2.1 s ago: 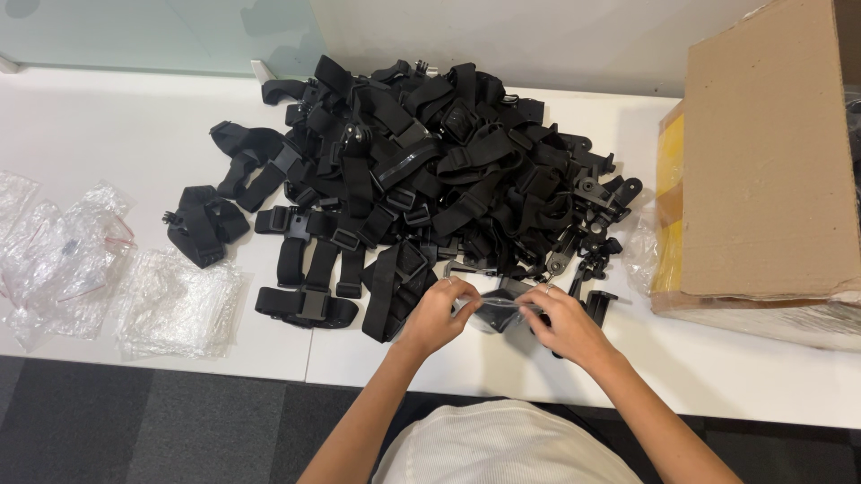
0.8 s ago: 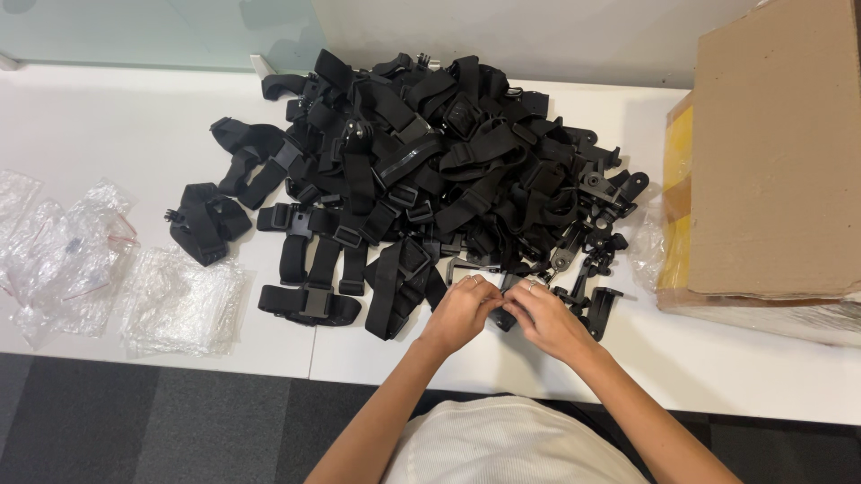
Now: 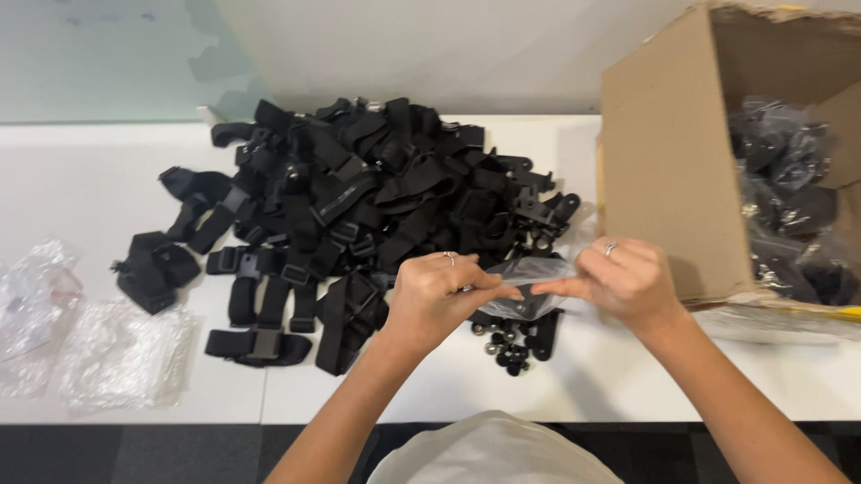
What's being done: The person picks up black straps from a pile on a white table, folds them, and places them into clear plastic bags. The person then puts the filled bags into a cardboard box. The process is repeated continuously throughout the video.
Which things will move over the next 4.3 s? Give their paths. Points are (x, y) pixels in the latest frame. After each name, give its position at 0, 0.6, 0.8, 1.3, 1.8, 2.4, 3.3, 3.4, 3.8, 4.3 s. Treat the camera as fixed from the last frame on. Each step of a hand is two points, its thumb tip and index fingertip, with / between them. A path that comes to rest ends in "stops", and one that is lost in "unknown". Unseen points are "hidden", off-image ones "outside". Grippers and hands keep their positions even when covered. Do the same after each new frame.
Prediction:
clear zip bag with a folded black strap: (525, 289) (676, 246) (800, 154) (744, 195) hidden hidden hidden hidden hidden hidden
black head strap with buckle: (231, 204) (231, 204) (231, 204) (231, 204) (231, 204) (231, 204) (224, 185) (241, 197) (336, 276) (419, 296)
left hand: (512, 290)/(490, 283) (663, 185)/(642, 178) (642, 165)/(629, 149) (497, 225)/(489, 219) (403, 259)/(401, 258) (257, 258)/(254, 256) (212, 171)/(210, 177) (215, 171)/(215, 179) (273, 222)/(292, 230) (399, 282)/(392, 275)
right hand: (538, 287)/(595, 281) (659, 296)/(658, 220) (807, 198)/(813, 158) (789, 197)/(815, 187) (672, 181)/(671, 149) (348, 258)/(349, 231) (348, 261)/(351, 233) (341, 267)/(354, 227) (362, 298)/(372, 276) (447, 282)/(456, 299)

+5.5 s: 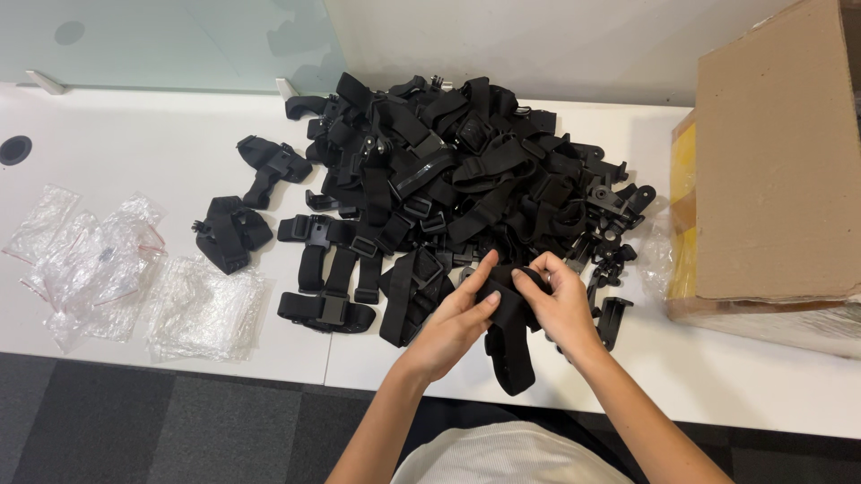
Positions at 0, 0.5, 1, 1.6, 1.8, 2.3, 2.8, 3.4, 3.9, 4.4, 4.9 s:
black head strap with buckle: (511, 309) (496, 303) (496, 289) (492, 283) (517, 273) (491, 269) (493, 272) (484, 268) (509, 311) (508, 318) (514, 317)
left hand: (495, 298)/(493, 258) (484, 288)/(483, 258) (463, 267)/(469, 264) (487, 273)/(481, 263) (473, 257)/(496, 248) (483, 262)/(473, 240) (480, 260)/(470, 240) (470, 255)/(464, 242) (499, 314)/(509, 293) (504, 350)/(512, 324) (514, 342)/(509, 304)
right hand: (517, 272)/(528, 285) (530, 310)/(529, 310) (539, 277)/(549, 255) (484, 322)/(500, 260) (511, 290)/(513, 261) (489, 311)/(492, 282) (542, 255)/(532, 265) (501, 290)/(497, 265) (526, 309)/(510, 314) (519, 320)/(516, 318) (515, 325)/(532, 313)

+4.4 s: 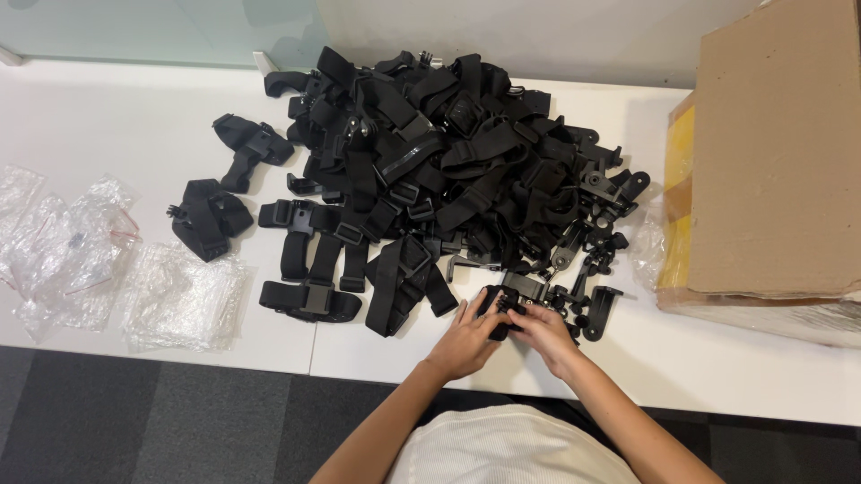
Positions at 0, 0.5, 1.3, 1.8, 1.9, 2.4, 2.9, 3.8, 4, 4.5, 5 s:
black head strap with buckle: (500, 309) (507, 308) (504, 316) (504, 316) (504, 316) (504, 316) (504, 316) (504, 316) (504, 316) (501, 312) (514, 294)
clear plastic zip bag: (186, 297) (186, 297) (186, 297) (186, 297) (175, 288) (263, 251) (390, 248) (464, 275) (468, 283) (456, 291) (460, 291)
left hand: (497, 342)/(505, 316) (507, 334)/(501, 296) (310, 294)/(302, 290) (227, 304)/(224, 300) (227, 305)/(225, 304) (279, 257)/(284, 263) (360, 240)/(367, 241) (440, 270)/(447, 263) (440, 291)/(456, 267) (429, 293)/(440, 269) (431, 295)/(444, 268)
right hand: (512, 312)/(508, 308) (508, 316)/(525, 303) (506, 281)/(516, 257) (417, 246)/(420, 225) (414, 245)/(416, 225) (410, 252)/(408, 236) (469, 258)/(461, 248) (495, 267)/(505, 263) (494, 275)/(502, 271) (500, 347)/(492, 295) (515, 319)/(526, 285)

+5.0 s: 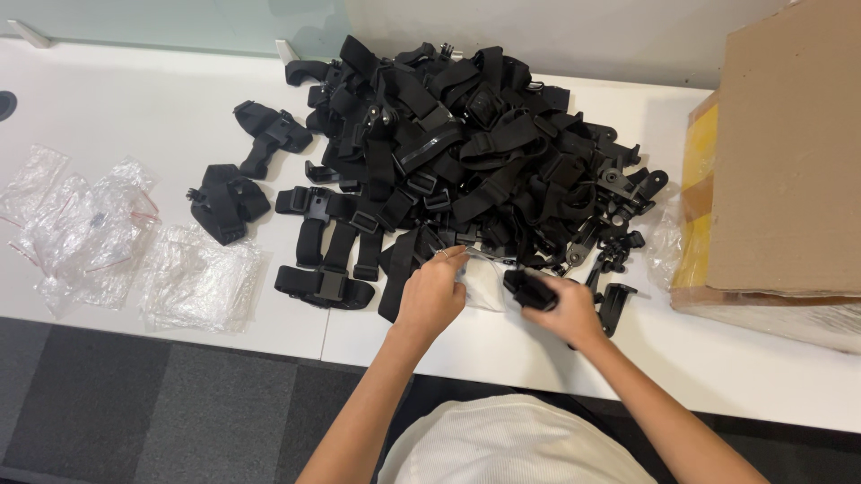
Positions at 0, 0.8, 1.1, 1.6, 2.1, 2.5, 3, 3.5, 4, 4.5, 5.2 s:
black head strap with buckle: (530, 289) (513, 296) (509, 290) (510, 299) (506, 297) (497, 298) (503, 302) stops
clear plastic zip bag: (484, 280) (478, 276) (481, 277) (495, 292) (506, 295) stops
left hand: (450, 286)/(463, 259) (469, 297)/(487, 258) (483, 307)/(503, 264) (485, 313)/(506, 273) (493, 306)/(505, 272) (475, 286)/(472, 279) (477, 299)/(479, 294) (475, 296)/(467, 281) (474, 290)/(470, 276) (480, 287)/(474, 288) (491, 292)/(484, 289)
right hand: (530, 313)/(542, 280) (516, 322)/(516, 277) (500, 313)/(511, 266) (520, 303)/(517, 274) (514, 311)/(532, 307) (532, 317)/(536, 309) (551, 305)/(552, 288) (549, 296)/(550, 291) (543, 293)/(538, 286) (534, 296)/(536, 289) (524, 295)/(529, 288)

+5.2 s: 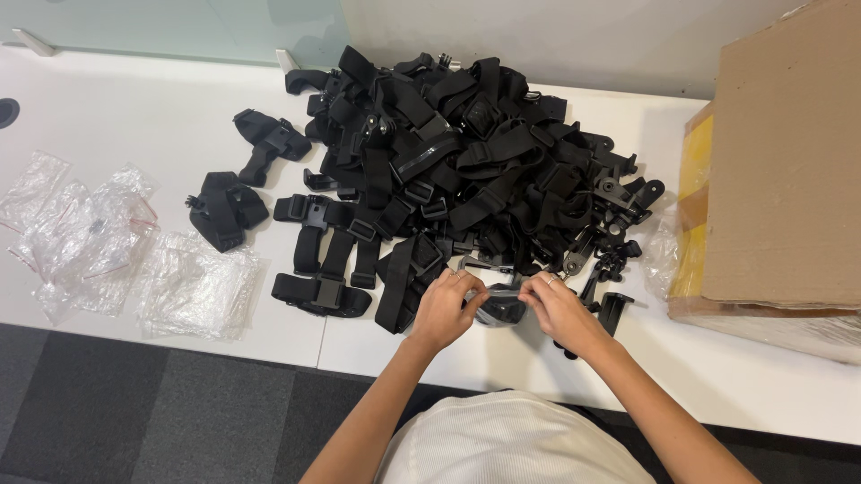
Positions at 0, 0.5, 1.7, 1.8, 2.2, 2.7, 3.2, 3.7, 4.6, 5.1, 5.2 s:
black head strap with buckle: (502, 307) (504, 308) (789, 222) (858, 192) outside (781, 136) hidden hidden hidden hidden hidden
clear plastic zip bag: (502, 304) (504, 305) (815, 220) outside outside (791, 124) hidden hidden hidden hidden hidden
black head strap with buckle: (270, 140) (270, 140) (270, 140) (270, 140) (270, 140) (270, 140) (270, 140) (270, 140) (261, 142) (369, 180) (391, 191)
left hand: (487, 296)/(481, 293) (496, 298)/(491, 298) (826, 193)/(810, 173) outside (833, 20)/outside (571, 131)/(552, 127) (470, 189)/(465, 183) (330, 214)/(328, 218) (277, 160)/(268, 150) (380, 220)/(384, 195) (404, 236)/(406, 203)
right hand: (521, 299)/(526, 293) (516, 304)/(519, 296) (823, 232)/outside outside outside (798, 110)/(811, 104) outside (477, 174)/(476, 153) (387, 166)/(386, 154) (420, 200)/(405, 209) (446, 200)/(435, 212)

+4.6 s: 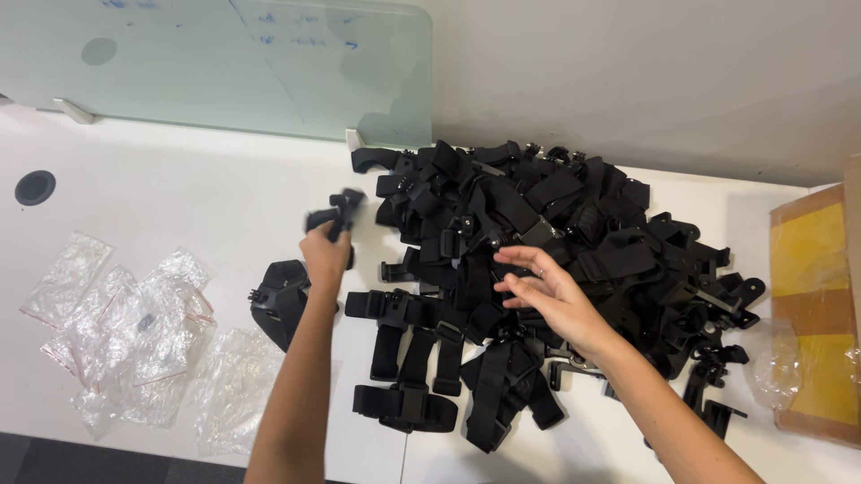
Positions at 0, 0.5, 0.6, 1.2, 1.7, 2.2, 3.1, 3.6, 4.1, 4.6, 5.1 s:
black head strap with buckle: (336, 219) (522, 313) (554, 331) (705, 394) (709, 391) (721, 398) (706, 407) (666, 415) (609, 414) (602, 410) (594, 409)
left hand: (345, 233)/(334, 221) (515, 347)/(514, 313) (550, 373)/(545, 328) (695, 428)/(637, 342) (688, 403)/(645, 355) (660, 388)/(645, 344) (668, 379)/(643, 352) (657, 411)/(643, 370) (573, 435)/(602, 420) (577, 446)/(596, 418) (322, 387)/(300, 377)
right hand: (512, 276)/(500, 255) (560, 324)/(529, 324) (594, 327)/(571, 334) (720, 388)/(702, 370) (717, 398)/(707, 389) (742, 393)/(733, 378) (702, 426)/(698, 364) (685, 401)/(635, 391) (623, 400)/(608, 391) (600, 411)/(605, 392) (599, 404)/(616, 370)

